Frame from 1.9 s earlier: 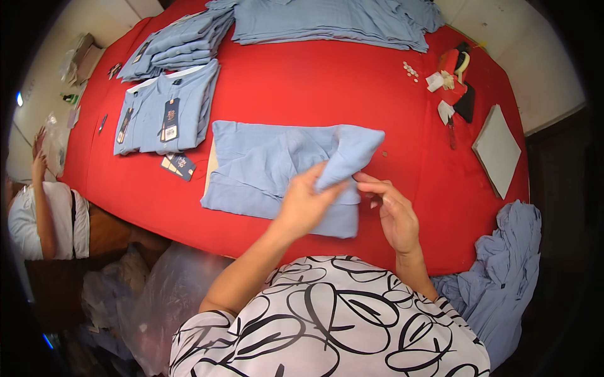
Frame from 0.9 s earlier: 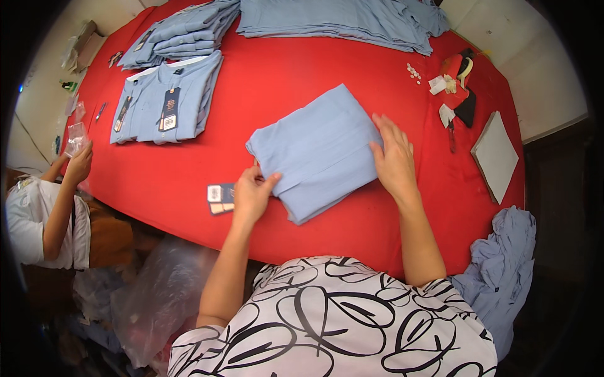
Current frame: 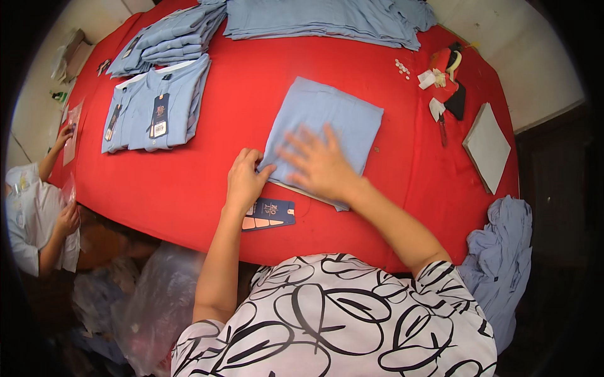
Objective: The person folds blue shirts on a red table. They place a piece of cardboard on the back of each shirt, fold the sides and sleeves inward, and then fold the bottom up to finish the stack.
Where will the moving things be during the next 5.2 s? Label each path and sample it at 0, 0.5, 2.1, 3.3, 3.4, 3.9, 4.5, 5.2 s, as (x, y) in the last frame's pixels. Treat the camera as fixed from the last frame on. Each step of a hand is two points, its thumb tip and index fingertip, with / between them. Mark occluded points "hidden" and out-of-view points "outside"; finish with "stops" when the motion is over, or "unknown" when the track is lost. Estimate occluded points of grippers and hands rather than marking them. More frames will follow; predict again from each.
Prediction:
light blue buttoned shirt with hang tags: (323, 141) (326, 158) (312, 168) (306, 183) stops
left hand: (273, 169)/(260, 162) (278, 197)/(268, 195) (277, 204)/(274, 193) (270, 118)/(270, 115) (271, 118)/(269, 116) (274, 111)/(260, 115) (312, 158)/(299, 161) (276, 136)/(257, 133)
right hand: (291, 175)/(282, 147) (367, 210)/(367, 205) (367, 221)/(362, 211) (355, 128)/(351, 123) stops

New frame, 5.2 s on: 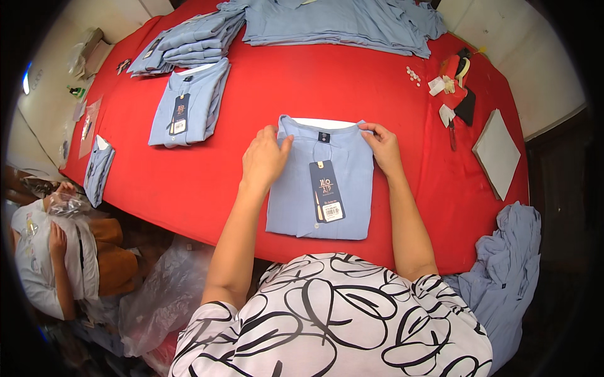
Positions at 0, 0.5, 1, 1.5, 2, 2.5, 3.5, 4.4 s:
light blue buttoned shirt with hang tags: (321, 179) (319, 179) (273, 164) (185, 106) (195, 113) (159, 106) stops
light blue buttoned shirt with hang tags: (338, 19) (338, 19) (338, 19) (338, 19) (338, 19) (337, 20) (321, 168) (280, 268)
left hand: (291, 137)/(273, 134) (284, 129)/(283, 118) (224, 131)/(224, 116) (153, 76)/(160, 67) (168, 82)/(171, 78) (219, 118)/(222, 98) (289, 91)/(291, 82) (129, 170)/(130, 167)
right hand: (363, 134)/(360, 129) (366, 132)/(362, 127) (315, 125)/(309, 104) (204, 72)/(207, 58) (240, 59)/(240, 52) (301, 37)/(303, 36) (308, 115)/(315, 102) (495, 299)/(495, 296)

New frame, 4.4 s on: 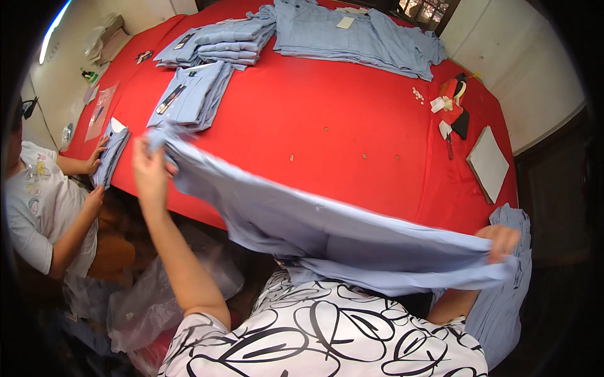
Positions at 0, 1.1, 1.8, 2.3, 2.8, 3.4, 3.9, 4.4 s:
light blue buttoned shirt with hang tags: (326, 236) (326, 170) (322, 166) (318, 164) (315, 158) (310, 174) (309, 177) (314, 173)
left hand: (163, 143)/(163, 141) (216, 183)/(207, 169) (260, 115)/(253, 100) (261, 117)/(252, 98) (243, 106)/(241, 92) (186, 190)/(172, 180) (195, 209)/(190, 210) (247, 150)/(244, 146)
right hand: (502, 259)/(501, 260) (417, 232)/(432, 220) (402, 127)/(412, 119) (332, 91)/(336, 91) (456, 167)/(458, 172) (425, 264)/(434, 269) (416, 272)/(424, 271) (405, 206)/(411, 196)

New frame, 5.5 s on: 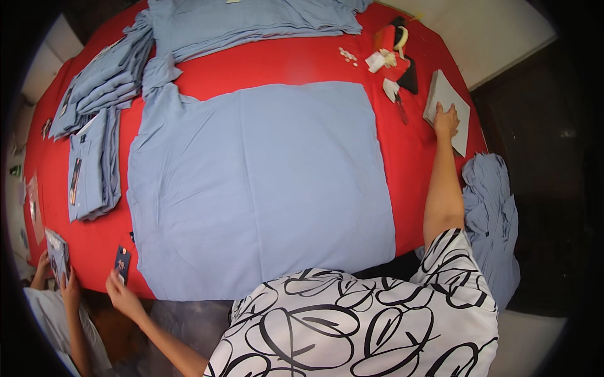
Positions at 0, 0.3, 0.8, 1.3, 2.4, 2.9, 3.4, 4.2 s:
light blue buttoned shirt with hang tags: (260, 188) (260, 188) (251, 184) (249, 177) (240, 195) (234, 197) stops
beige cardboard sheet: (449, 111) (451, 109) (424, 62) (252, 196) (181, 221) (180, 226) stops
left hand: (113, 274)/(115, 271) (126, 211)/(118, 202) (137, 196)/(130, 186) (129, 183)/(126, 187) (144, 272)/(137, 267) (144, 274)/(136, 269) (184, 233)/(162, 221) (183, 235)/(165, 223)
right hand: (434, 103)/(451, 104) (422, 105)/(434, 103) (481, 107)/(470, 90) (301, 158)/(295, 149) (204, 169)/(195, 161) (206, 177)/(197, 168) stops

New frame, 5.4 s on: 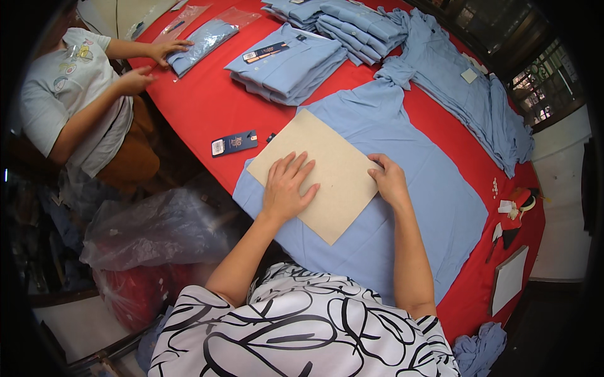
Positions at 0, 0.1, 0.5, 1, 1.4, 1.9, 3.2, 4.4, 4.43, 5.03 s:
small thread snips: (492, 250) (492, 250) (492, 250) (492, 250) (492, 250) (492, 250) (492, 250) (495, 243) (496, 242) (295, 169)
left hand: (315, 186)/(313, 163) (315, 185)/(313, 163) (316, 185)/(312, 163) (315, 183)/(311, 161) (317, 183)/(312, 161) (244, 162)/(241, 154) (235, 157)/(232, 159) (243, 170)/(241, 162) (243, 170)/(240, 161) (250, 168)/(240, 157)
right hand: (371, 170)/(371, 157) (372, 170)/(371, 158) (371, 171)/(371, 159) (379, 170)/(380, 159) (324, 190)/(333, 163) unknown

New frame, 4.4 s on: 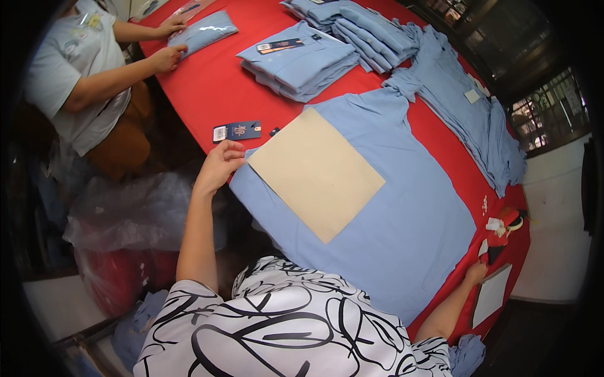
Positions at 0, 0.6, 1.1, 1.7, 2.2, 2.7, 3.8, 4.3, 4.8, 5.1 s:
light blue buttoned shirt with hang tags: (361, 207) (358, 207) (346, 201) (348, 201) (350, 198) (347, 201) (361, 200) stops
small thread snips: (481, 259) (300, 162) (233, 160) (239, 159) (245, 160) (241, 156) (288, 170) (257, 157) (263, 154) (260, 147)
left hand: (244, 159)/(242, 149) (251, 157)/(243, 145) (254, 159)/(243, 142) (255, 158)/(244, 141) (253, 159)/(242, 141) (255, 158)/(243, 142) (257, 157)/(250, 158) stops
right hand: (480, 260)/(482, 262) (321, 173)/(322, 152) (273, 164)/(264, 152) (273, 162)/(267, 149) (272, 166)/(268, 151) (271, 160)/(267, 148) (299, 178)/(300, 163) (271, 163)/(268, 153) (273, 160)/(272, 153) (271, 155)/(271, 145)

